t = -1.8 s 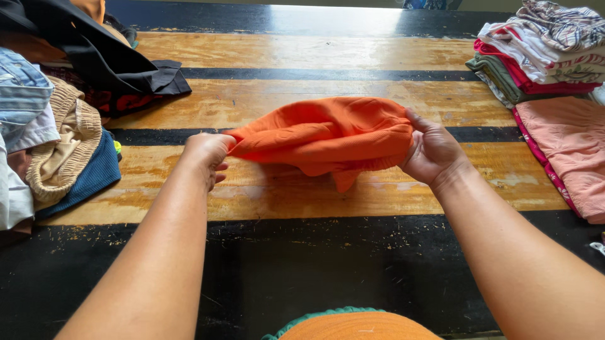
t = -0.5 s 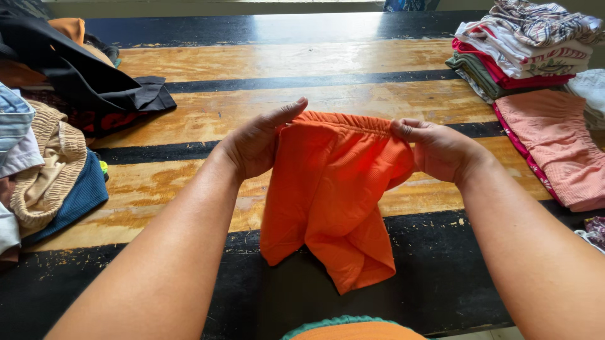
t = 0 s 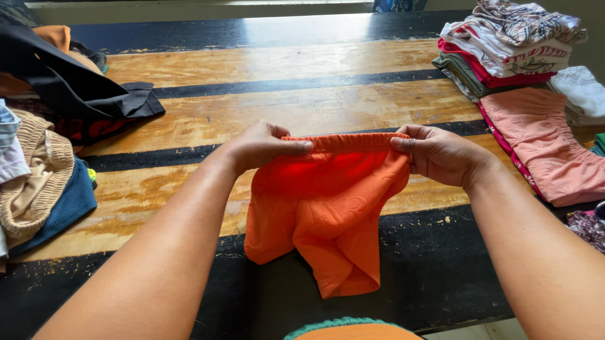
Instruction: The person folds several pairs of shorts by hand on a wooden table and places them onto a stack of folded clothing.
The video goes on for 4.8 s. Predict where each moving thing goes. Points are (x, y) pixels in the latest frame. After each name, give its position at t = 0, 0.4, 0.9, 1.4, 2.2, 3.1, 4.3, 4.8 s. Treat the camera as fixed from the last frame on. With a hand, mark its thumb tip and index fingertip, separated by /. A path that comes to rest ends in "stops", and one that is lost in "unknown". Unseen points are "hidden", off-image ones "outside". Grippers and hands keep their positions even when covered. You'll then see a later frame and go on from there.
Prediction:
orange shorts: (323, 203) (333, 184) (334, 195) (344, 218) (371, 115) (347, 185) (355, 157) (348, 141)
left hand: (309, 148)/(295, 145) (310, 127)/(318, 120) (307, 145)/(323, 120) (303, 152)/(303, 142) (306, 125)/(315, 115) (352, 221)/(339, 209) (333, 205)/(329, 175) (337, 195)/(340, 167)
right hand: (400, 136)/(394, 140) (424, 127)/(416, 127) (422, 137)/(417, 139) (424, 142)/(413, 141) (452, 140)/(453, 130) (422, 144)/(409, 155) (345, 212)/(348, 179) (374, 205)/(369, 193)

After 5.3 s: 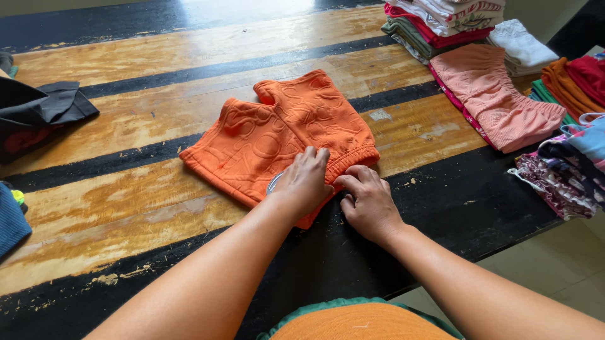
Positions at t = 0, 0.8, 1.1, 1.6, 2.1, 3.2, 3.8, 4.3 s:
orange shorts: (284, 140) (286, 145) (300, 160) (310, 173) (319, 173) (338, 182) (332, 187) (349, 55)
left hand: (329, 190)/(321, 167) (297, 144)/(300, 135) (278, 130)/(288, 122) (302, 139)/(289, 140) (298, 113)/(293, 110) (286, 105)/(282, 100) (280, 121)/(281, 111) (280, 91)/(288, 89)
right hand: (346, 199)/(338, 180) (337, 200)/(342, 184) (357, 186)/(372, 172) (394, 147)/(396, 145) (409, 115)/(406, 115) (407, 111)/(401, 101) (395, 131)/(391, 121) (401, 104)/(411, 91)

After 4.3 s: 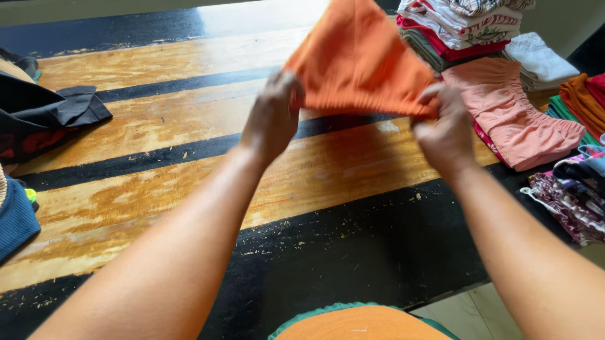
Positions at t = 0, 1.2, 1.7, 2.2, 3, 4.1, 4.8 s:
orange shorts: (359, 64) (339, 153) (351, 160) (345, 170) (353, 171) (330, 158) (324, 166)
left hand: (290, 97)/(297, 96) (280, 158)/(271, 149) (287, 174)/(293, 171) (275, 165)/(278, 174) (293, 122)/(285, 125) (296, 181)/(304, 164) (341, 201)/(327, 159)
right hand: (411, 114)/(421, 101) (377, 195)/(371, 165) (387, 177)/(393, 156) (383, 190)/(388, 163) (379, 136)/(385, 120) (389, 171)/(391, 178) (334, 177)/(348, 147)

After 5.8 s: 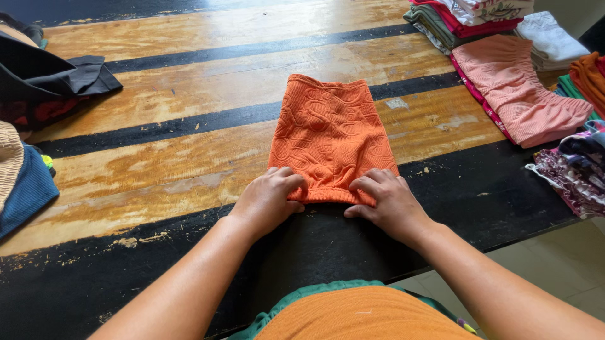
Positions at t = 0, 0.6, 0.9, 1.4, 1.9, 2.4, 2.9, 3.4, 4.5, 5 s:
orange shorts: (331, 142) (332, 140) (334, 142) (344, 159) (336, 165) (335, 154) (336, 158) (337, 156) (339, 191) (359, 172)
left hand: (303, 210)/(302, 193) (286, 193)/(297, 180) (293, 173)/(295, 158) (292, 117)/(298, 119) (289, 123)/(282, 136) (334, 160)/(320, 129) (333, 170)/(320, 137) (329, 189)/(319, 154) (301, 169)/(272, 161) (363, 125)/(375, 124)
right hand: (347, 214)/(353, 189) (382, 198)/(374, 185) (389, 176)/(389, 162) (408, 112)/(399, 108) (379, 127)/(379, 127) (336, 154)/(344, 128) (335, 163)/(346, 134) (339, 167)/(356, 140) (348, 174)/(357, 178) (390, 157)/(383, 160)

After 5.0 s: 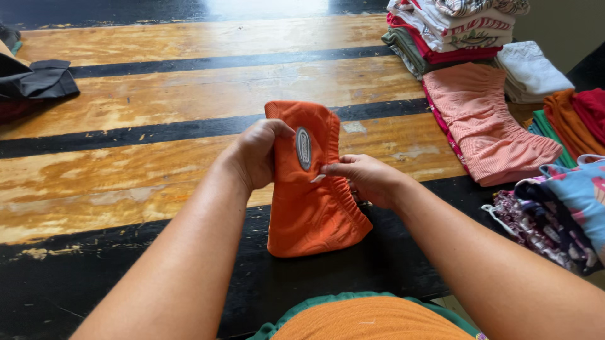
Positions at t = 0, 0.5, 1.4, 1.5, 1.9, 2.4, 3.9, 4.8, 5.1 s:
orange shorts: (310, 181) (415, 135) (488, 115) (488, 115) (487, 110) (491, 97) stops
left hand: (293, 134)/(310, 134) (375, 66)/(407, 76) (465, 118)/(438, 97) (467, 117)/(440, 96) (476, 124)/(443, 93) (426, 125)/(388, 90) (154, 201)/(129, 172) outside outside
right hand: (326, 169)/(324, 171) (449, 100)/(417, 108) (512, 100)/(498, 102) (510, 101)/(499, 102) (498, 94)/(520, 63) (441, 114)/(445, 93) (196, 189)/(205, 165) (45, 193)/(44, 147) (11, 196)/(12, 151)

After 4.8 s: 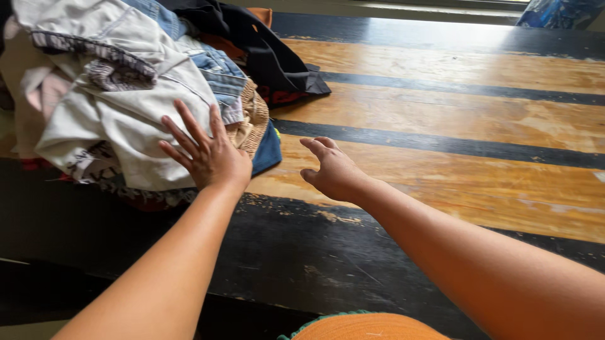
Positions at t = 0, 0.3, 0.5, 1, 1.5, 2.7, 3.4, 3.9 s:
off-white shorts with dark patterned waistband: (132, 104) (127, 94) (138, 100) (254, 166) (367, 190) (458, 222) (429, 177) (432, 183)
left hand: (236, 153)/(210, 101) (213, 130)/(190, 103) (241, 144)/(240, 136) (319, 142)/(316, 153) (390, 177)/(358, 143) (447, 118)/(451, 128) (407, 94)/(418, 76) (451, 141)/(455, 143)
right hand: (303, 173)/(304, 138) (277, 170)/(279, 136) (273, 160)/(281, 135) (338, 138)/(329, 140) (454, 140)/(434, 137) (497, 166)/(504, 160) (514, 112)/(488, 112) (518, 110)/(496, 109)

